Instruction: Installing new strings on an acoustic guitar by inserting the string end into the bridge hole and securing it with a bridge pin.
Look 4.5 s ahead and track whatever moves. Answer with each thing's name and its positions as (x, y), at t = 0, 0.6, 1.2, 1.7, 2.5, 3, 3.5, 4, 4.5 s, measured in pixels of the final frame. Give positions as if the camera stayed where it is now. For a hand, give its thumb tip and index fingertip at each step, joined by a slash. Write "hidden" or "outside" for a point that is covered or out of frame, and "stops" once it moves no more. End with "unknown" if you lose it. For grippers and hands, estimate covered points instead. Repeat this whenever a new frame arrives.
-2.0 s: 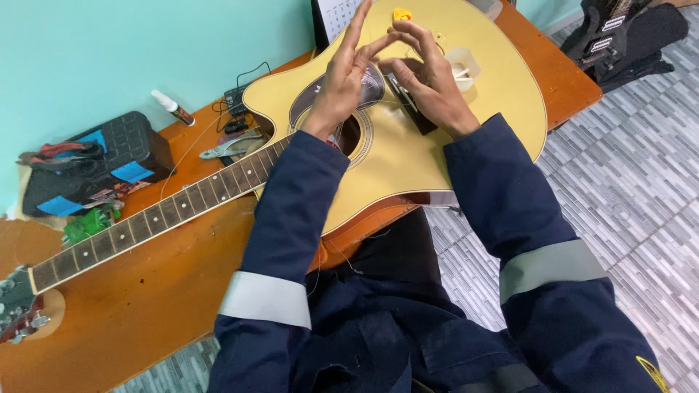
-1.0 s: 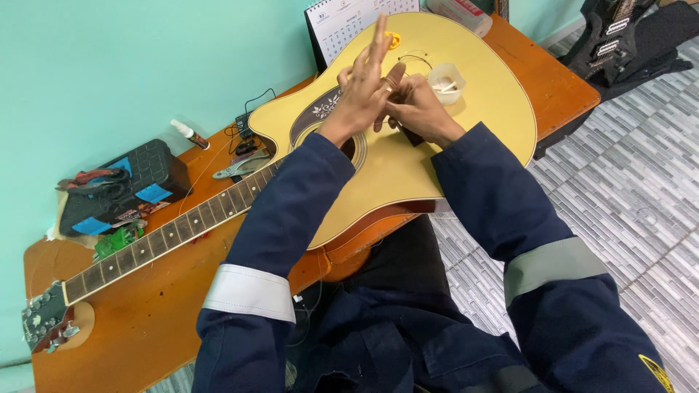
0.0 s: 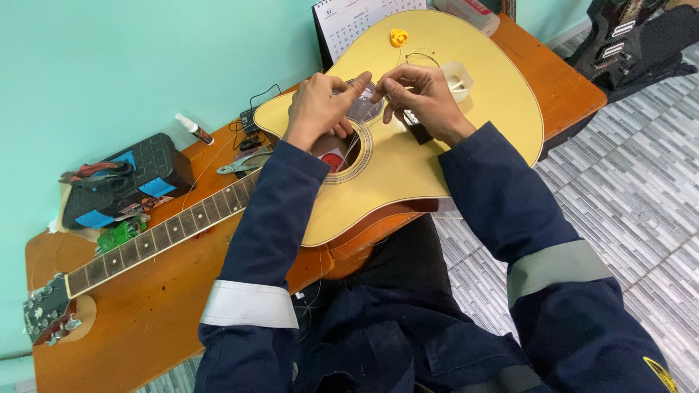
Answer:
thin steel guitar string: (360, 122) (355, 142) (374, 101) (381, 95) (362, 97) (372, 116) (327, 139) (296, 150) (271, 172)
left hand: (371, 73)/(355, 105) (374, 102)/(377, 128) (388, 81)/(403, 51) (389, 81)/(391, 38) (397, 127)/(360, 26) (345, 146)/(360, 148) (251, 216)/(254, 232) (187, 235)/(198, 247) (118, 305)/(128, 313)
right hand: (384, 83)/(379, 90) (380, 90)/(377, 95) (371, 110)/(369, 108) (371, 105)/(369, 81) (382, 87)/(365, 89) (433, 43)/(416, 40) (422, 48)/(410, 48) (448, 40)/(449, 51) (459, 37)/(458, 45)

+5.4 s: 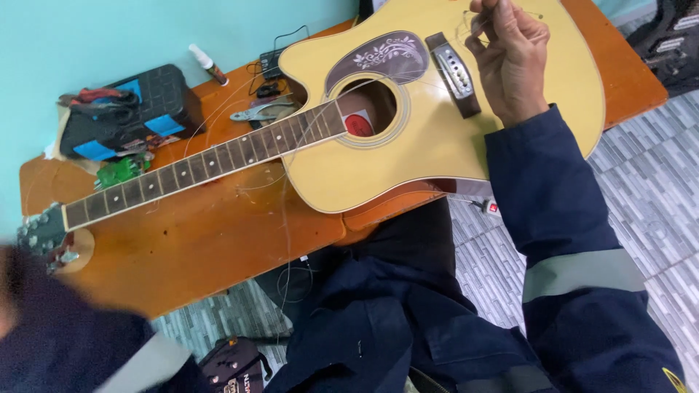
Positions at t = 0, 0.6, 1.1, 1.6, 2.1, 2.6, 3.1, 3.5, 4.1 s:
thin steel guitar string: (300, 136) (271, 122) (255, 106) (252, 106) (250, 105) (248, 108) (244, 108) (243, 108) (232, 107)
right hand: (499, 3)/(480, 9) (497, 14)/(478, 13) (485, 21)/(467, 23) (484, 21)/(464, 21) (488, 16)/(480, 5) (455, 45)/(450, 44) (461, 41)/(454, 48) (456, 53)/(452, 52) (525, 20)/(527, 15)

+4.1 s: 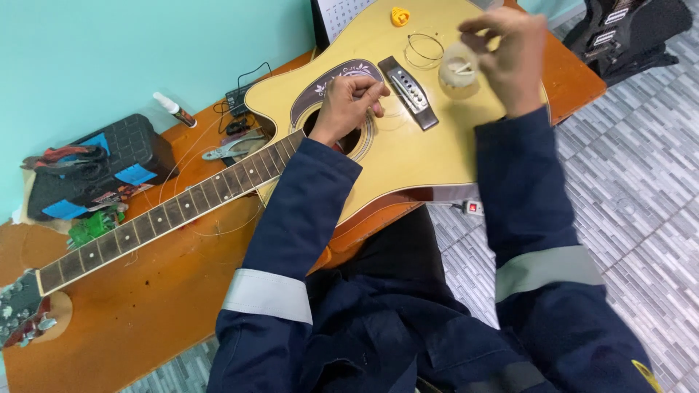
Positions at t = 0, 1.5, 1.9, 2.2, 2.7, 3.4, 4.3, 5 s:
thin steel guitar string: (194, 147) (184, 152) (185, 159) stops
white bridge pin: hidden (419, 59) (408, 78) (404, 75) stops
right hand: (456, 36)/(457, 32) (418, 61)/(413, 53) (414, 72)/(399, 65) (408, 69)/(393, 69) (411, 67)/(395, 61) (411, 74)/(392, 68) (412, 70)/(395, 67) (421, 79)/(391, 50)

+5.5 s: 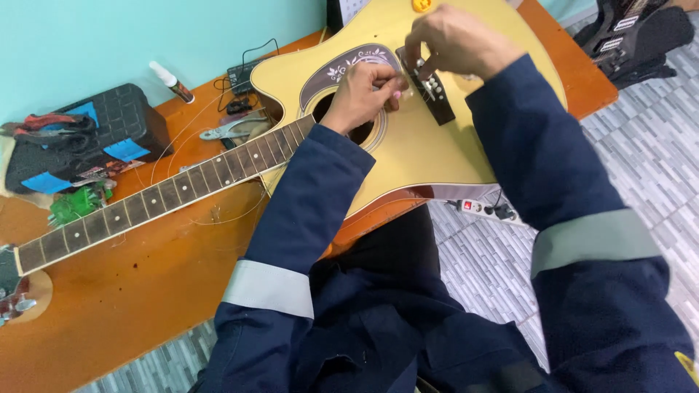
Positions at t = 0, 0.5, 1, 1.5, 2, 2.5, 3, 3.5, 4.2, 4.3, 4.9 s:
small translucent plastic cup: (472, 58) (472, 58) (472, 58) (472, 58) (472, 58) (472, 58) (472, 58) (471, 63) (473, 78) stops
white bridge pin: (421, 64) (422, 70) (424, 75) stops
left hand: (402, 82)/(399, 96) (398, 63)/(390, 94) (404, 67)/(397, 96) (402, 82)/(404, 92) (399, 75)/(400, 94) (400, 76)/(401, 95) (403, 79)/(401, 98) stops
right hand: (421, 72)/(409, 60) (416, 62)/(418, 68) (408, 58)/(409, 61) (430, 79)/(428, 78) (420, 85)/(420, 84) (422, 76)/(423, 82) (471, 14)/(480, 13) (458, 80)/(475, 28) (507, 62)/(463, 73) (482, 61)/(477, 59) (469, 77)/(471, 76)

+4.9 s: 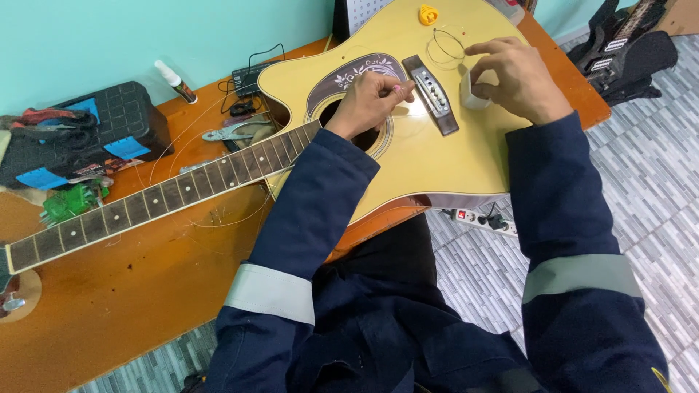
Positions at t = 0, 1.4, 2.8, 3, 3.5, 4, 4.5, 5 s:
left hand: (415, 86)/(409, 105) (410, 85)/(407, 92) (415, 94)/(414, 99) (416, 91)/(416, 93) (406, 69)/(421, 68) (400, 74)/(419, 73) (405, 94)/(421, 93) (407, 88)/(423, 93)
right hand: (474, 86)/(476, 85) (469, 61)/(450, 74) (416, 45)/(425, 70) (424, 47)/(429, 59) (429, 38)/(418, 58) (425, 39)/(420, 44) (379, 60)/(398, 40) (414, 61)/(422, 54)

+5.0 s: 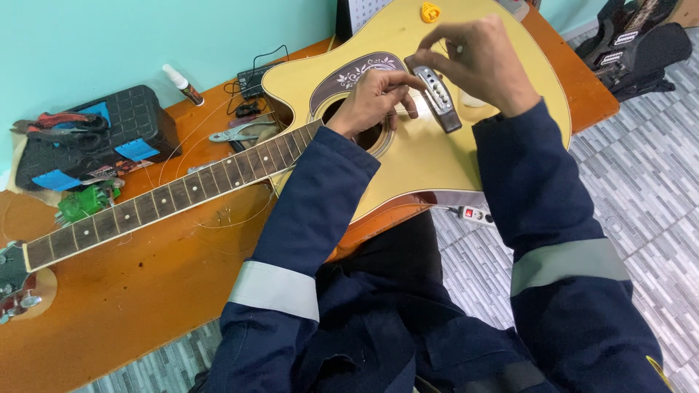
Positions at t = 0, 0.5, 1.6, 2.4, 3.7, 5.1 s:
left hand: (408, 86)/(425, 91) (407, 85)/(422, 82) (412, 91)/(416, 88) (409, 88)/(409, 87) stops
right hand: (415, 59)/(423, 52) (428, 80)/(433, 76) (428, 74)/(437, 71) (432, 74)/(432, 63) (442, 65)/(441, 58) (450, 63)/(438, 66)

